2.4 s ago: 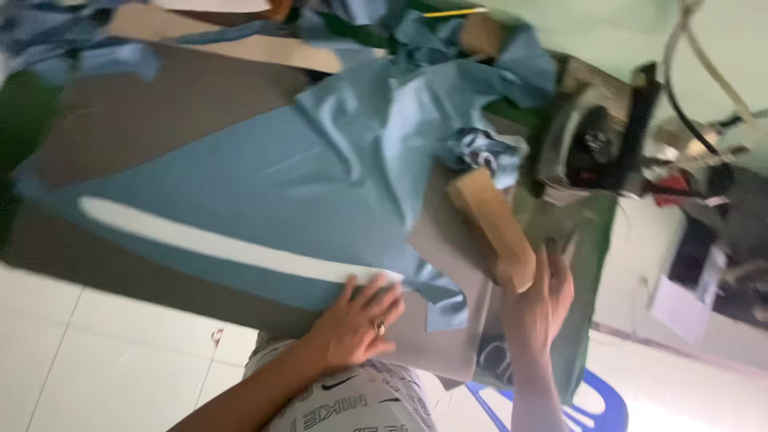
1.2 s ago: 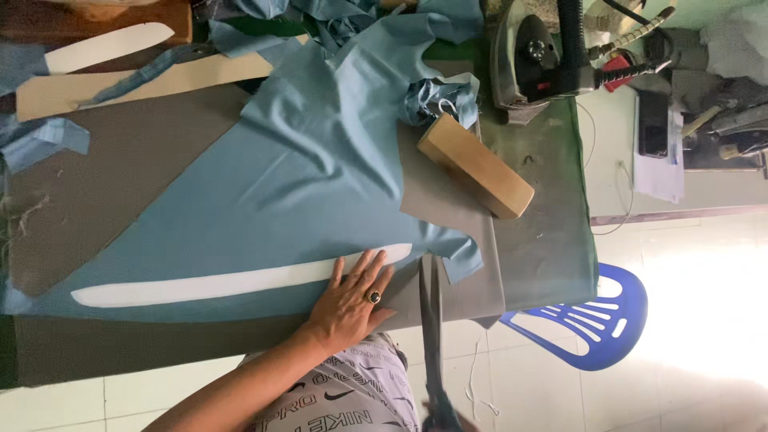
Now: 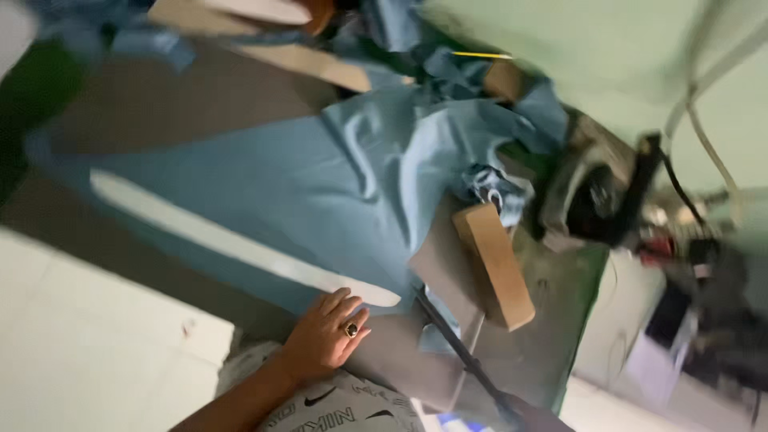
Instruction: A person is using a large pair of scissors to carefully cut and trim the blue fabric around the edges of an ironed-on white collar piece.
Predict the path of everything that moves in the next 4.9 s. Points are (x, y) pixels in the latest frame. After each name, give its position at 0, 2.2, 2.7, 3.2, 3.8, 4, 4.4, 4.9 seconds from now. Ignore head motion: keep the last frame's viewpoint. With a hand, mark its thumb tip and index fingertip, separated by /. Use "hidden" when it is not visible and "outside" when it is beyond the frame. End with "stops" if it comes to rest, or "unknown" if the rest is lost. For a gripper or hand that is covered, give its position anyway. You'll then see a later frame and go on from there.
large tailor's scissors: (470, 364) hidden (462, 310) (453, 300) (420, 281) (408, 273) (383, 270) (346, 258)
left hand: (370, 336)/(366, 318) (349, 314)/(296, 288) (370, 312)/(301, 289) (372, 312)/(302, 288) (372, 310)/(304, 286) (372, 312)/(304, 287) (271, 283)/(196, 252) (264, 280)/(187, 246)

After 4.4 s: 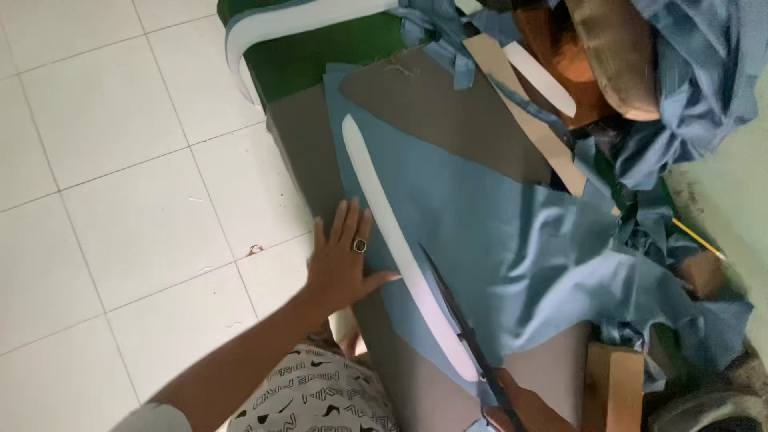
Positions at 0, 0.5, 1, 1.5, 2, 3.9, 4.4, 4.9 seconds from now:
large tailor's scissors: (472, 341) (453, 306) (436, 273) (423, 246) (411, 220) hidden hidden (460, 393)
left hand: (400, 283)/(369, 217) (396, 276)/(367, 209) (398, 276)/(369, 209) (396, 276)/(367, 208) (395, 275)/(367, 211) (432, 368)/(435, 377) (434, 369)/(436, 375) (433, 376)/(434, 381)
right hand: (489, 414)/(488, 385) (470, 376)/(470, 355) (449, 336)/(446, 330) (433, 307)/(426, 299) (415, 274)/(415, 261) unknown

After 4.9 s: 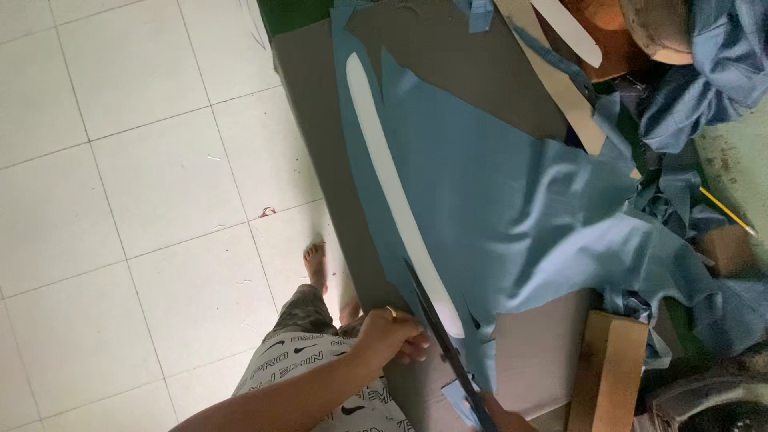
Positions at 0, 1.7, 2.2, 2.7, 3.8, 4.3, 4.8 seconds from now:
large tailor's scissors: (452, 358) hidden (397, 241) (380, 203) hidden hidden hidden
left hand: (422, 330)/(423, 336) (364, 231)/(361, 226) (369, 230)/(350, 230) (352, 241)/(341, 240) (319, 63)/(338, 52) (327, 57)/(335, 53) (330, 42)/(337, 41)

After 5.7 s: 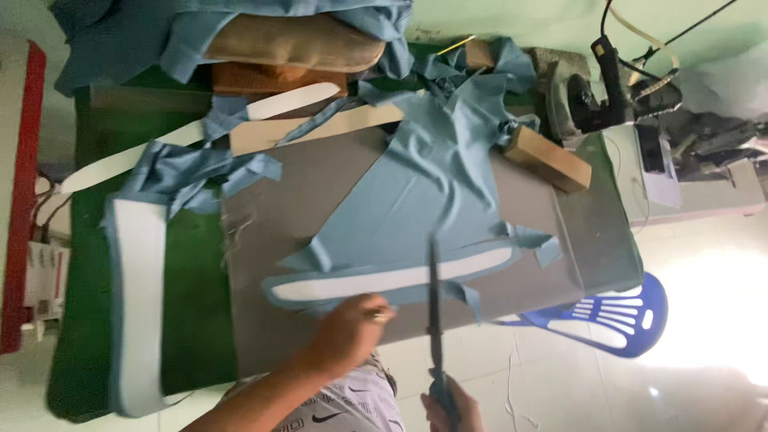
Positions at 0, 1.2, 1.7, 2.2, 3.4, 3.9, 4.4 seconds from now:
large tailor's scissors: (434, 332) hidden (491, 363) (486, 281) hidden hidden (513, 268)
white and blue collar piece: (394, 280) (386, 285) (391, 277) (454, 243) (450, 249) (428, 256) (482, 245)
left hand: (385, 322)/(384, 323) (493, 257)/(492, 247) (518, 266)/(508, 254) (554, 182)/(541, 176) (536, 189)/(514, 199) (523, 206)/(512, 212) (601, 170)/(582, 185)

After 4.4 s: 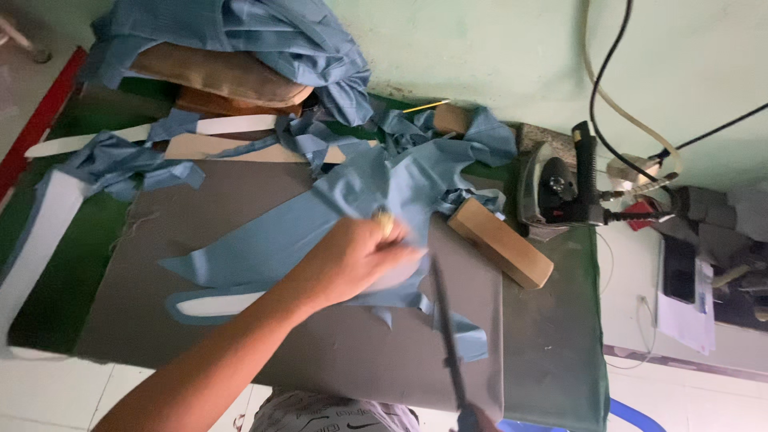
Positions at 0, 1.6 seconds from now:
large tailor's scissors: (452, 360) (502, 352)
white and blue collar piece: (264, 302) (207, 310)
left hand: (419, 258)/(400, 270) (315, 282)/(314, 272)
right hand: (446, 429)/(448, 397) (500, 411)/(522, 389)

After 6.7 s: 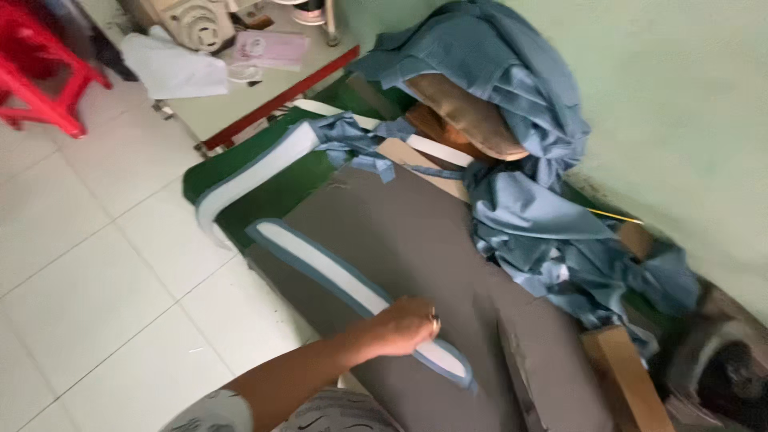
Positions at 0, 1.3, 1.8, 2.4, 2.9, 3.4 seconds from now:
white and blue collar piece: (358, 292) (372, 318) (372, 318) (382, 340) (378, 342) (398, 347)
left hand: (420, 340)/(426, 344) (483, 386)/(484, 381) (523, 273)/(507, 250) (355, 278)/(353, 292) (326, 272)/(318, 263) (380, 401)/(357, 366)
right hand: (505, 422)/(512, 404) outside outside outside outside outside

